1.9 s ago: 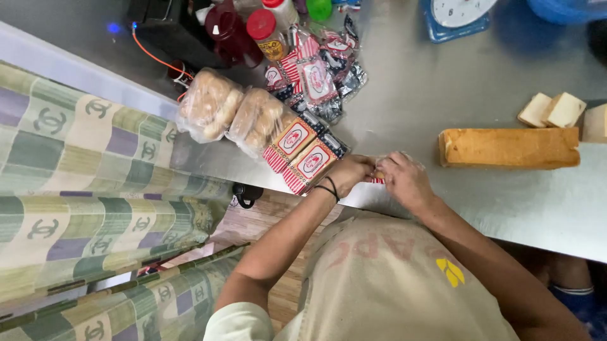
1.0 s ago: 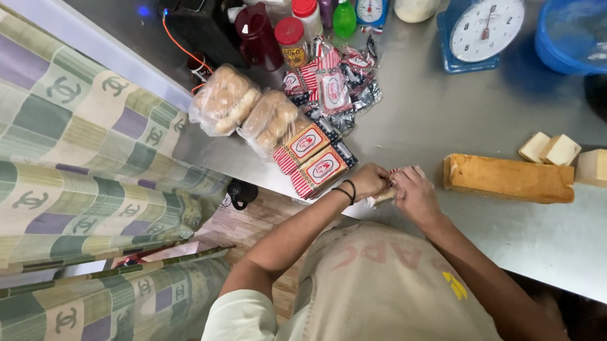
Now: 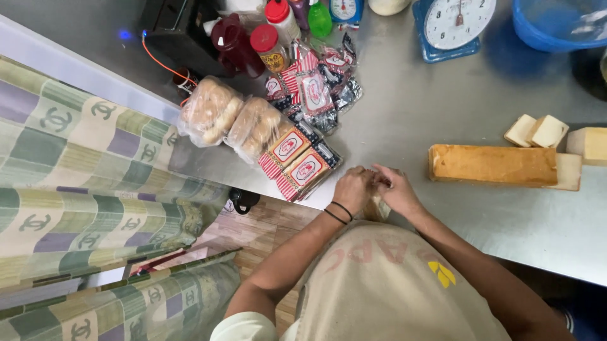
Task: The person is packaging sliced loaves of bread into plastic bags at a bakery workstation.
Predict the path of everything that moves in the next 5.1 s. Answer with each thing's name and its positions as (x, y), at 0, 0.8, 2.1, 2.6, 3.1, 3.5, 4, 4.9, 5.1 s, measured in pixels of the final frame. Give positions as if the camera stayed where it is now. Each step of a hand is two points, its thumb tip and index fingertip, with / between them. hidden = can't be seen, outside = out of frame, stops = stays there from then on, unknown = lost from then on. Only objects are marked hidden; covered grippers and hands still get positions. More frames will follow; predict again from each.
bagged sliced loaf in printed wrapper: (376, 199) (379, 187) (372, 194) (343, 194) (337, 189) stops
crumpled printed plastic bread bag: (336, 59) (336, 59) (336, 59) (336, 59) (345, 52) (358, 80) (440, 129) (339, 103) (282, 97)
left hand: (372, 183)/(370, 182) (382, 183)/(382, 182) (372, 219)/(378, 203) (333, 210)/(332, 195) (303, 203)/(308, 193) (327, 131)/(314, 97) (372, 150)/(371, 152) (294, 105)/(299, 105) (255, 94)/(246, 85)
right hand: (376, 185)/(372, 167) (382, 188)/(384, 185) (372, 186)/(375, 171) (370, 143)/(371, 141) (365, 56)/(365, 54) (380, 68)/(382, 83) (493, 129)/(488, 129) (436, 121)/(420, 120) (378, 117)/(382, 111)

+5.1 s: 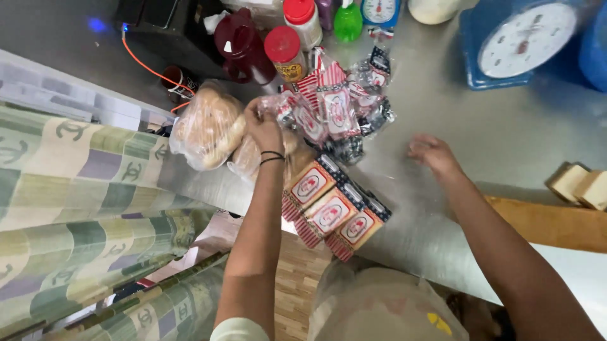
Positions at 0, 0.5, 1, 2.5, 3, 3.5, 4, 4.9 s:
crumpled printed plastic bread bag: (300, 116) (268, 93) (286, 87) (271, 106) stops
printed plastic bread bag with red stripes: (372, 90) (425, 85) (314, 79) (421, 136) (460, 193) (542, 291) outside (404, 316)
left hand: (267, 110)/(257, 100) (219, 101)/(218, 97) (308, 126)/(302, 93) (383, 148)/(378, 88) (425, 191)/(421, 196) (437, 252)/(434, 262) (489, 336)/(477, 329) (389, 322)/(407, 311)
right hand: (409, 146)/(413, 136) (447, 90)/(447, 98) (302, 135)/(288, 118) (445, 114)/(437, 122) (486, 184)/(488, 185) (572, 287)/(582, 291) outside/(488, 338) (420, 303)/(429, 288)

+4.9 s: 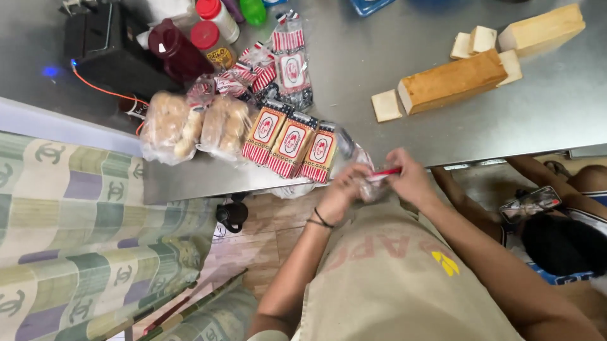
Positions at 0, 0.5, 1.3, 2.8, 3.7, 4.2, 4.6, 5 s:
printed plastic bread bag with red stripes: (368, 172) (368, 178) (387, 157) (472, 34) (511, 25) (483, 24) (484, 27) (494, 18)
pale sliced bread loaf: (543, 31) (543, 31) (543, 31) (543, 31) (546, 35) (509, 34) stops
small bunch of loose bread slices: (473, 43) (473, 43) (473, 43) (486, 52) (506, 42) hidden hidden hidden
left hand: (363, 189)/(369, 170) (347, 190)/(354, 171) (383, 164)/(380, 145) (460, 39)/(464, 47) (504, 28)/(498, 44) (478, 24)/(468, 11) (476, 32)/(468, 24) (484, 18)/(481, 26)
right hand: (388, 176)/(388, 160) (387, 176)/(380, 160) (402, 152)/(396, 144) outside (589, 3)/(593, 14) (527, 21)/(538, 22) stops

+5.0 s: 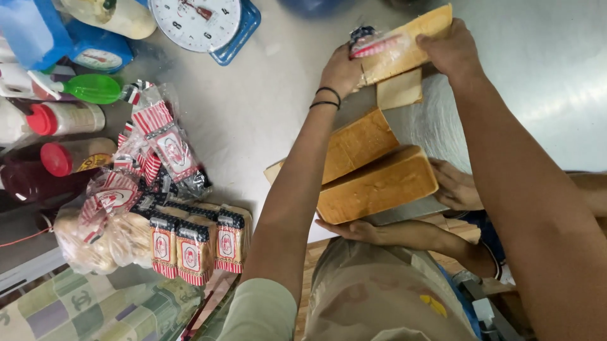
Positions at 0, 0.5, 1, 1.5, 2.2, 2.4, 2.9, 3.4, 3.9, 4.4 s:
printed plastic bread bag with red stripes: (376, 45) (346, 34) (336, 51) (364, 49) (349, 34) (345, 37) (265, 151) (238, 255) (242, 262) (254, 246)
pale sliced bread loaf: (406, 45) (404, 44) (406, 34) (409, 41) (409, 40) (408, 39) (357, 130) (279, 242) (266, 244) (262, 261)
small bunch of loose bread slices: hidden (357, 61) (357, 46) hidden hidden hidden (284, 126) (248, 254) hidden hidden
left hand: (360, 52)/(364, 54) (346, 51)/(349, 62) (342, 61)/(338, 53) (362, 66)/(337, 42) (352, 52)/(345, 39) (352, 48)/(349, 49) (301, 152)/(288, 143) (242, 262)/(230, 253) (248, 263)/(218, 251) (250, 250)/(258, 261)
right hand: (419, 38)/(441, 26) (427, 33)/(444, 12) (430, 53)/(458, 13) (423, 48)/(447, 20) (423, 47)/(447, 21) (421, 48)/(441, 24) (375, 180)/(432, 142) (304, 240)/(300, 220) (288, 230)/(293, 215) (258, 266)/(246, 255)

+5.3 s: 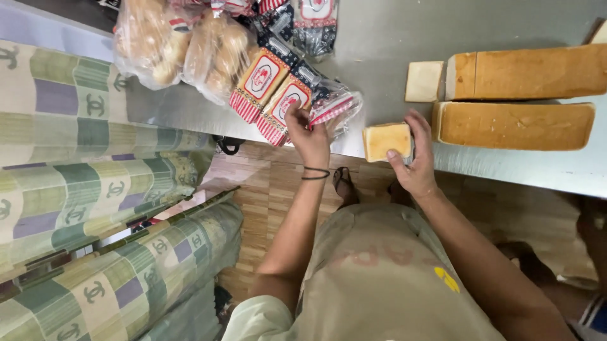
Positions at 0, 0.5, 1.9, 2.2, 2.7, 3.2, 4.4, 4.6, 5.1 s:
printed plastic bread bag with red stripes: (336, 109) (379, 112) (386, 125) (391, 135) (395, 141) (396, 142) (393, 157) (396, 157) (397, 161)
pale sliced bread loaf: (387, 142) (381, 147) (381, 150) (385, 146) (387, 149) (389, 149) (394, 150) stops
left hand: (321, 119)/(301, 101) (369, 120)/(370, 102) (371, 165)/(372, 136) (376, 166)/(368, 148) (378, 172)/(372, 166) (373, 171)/(374, 168) (386, 171)/(366, 132) (389, 168)/(372, 131) (377, 164)/(372, 128)
right hand: (388, 149)/(407, 116) (379, 156)/(421, 110) (381, 161)/(407, 134) (390, 159)/(413, 147) (409, 161)/(412, 161) (420, 151)/(417, 145) (411, 141)/(413, 131) (417, 132)/(414, 134) (412, 130)/(408, 132)

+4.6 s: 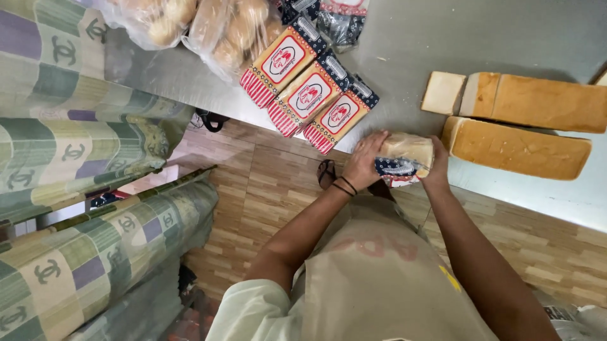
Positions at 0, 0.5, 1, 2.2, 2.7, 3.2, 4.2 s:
printed plastic bread bag with red stripes: (402, 163) (401, 166) (394, 161) (410, 152) stops
left hand: (394, 172)/(384, 134) (381, 167)/(383, 130) (375, 175)/(374, 135) (386, 156)/(407, 127) (407, 154)/(407, 129) (393, 146)/(392, 130) (384, 143)/(386, 137)
right hand: (425, 141)/(421, 142) (420, 137)/(414, 138) (415, 133)/(414, 130) (444, 168)/(432, 167) (426, 154)/(439, 137) (435, 141)/(433, 135) (442, 155)/(451, 134)

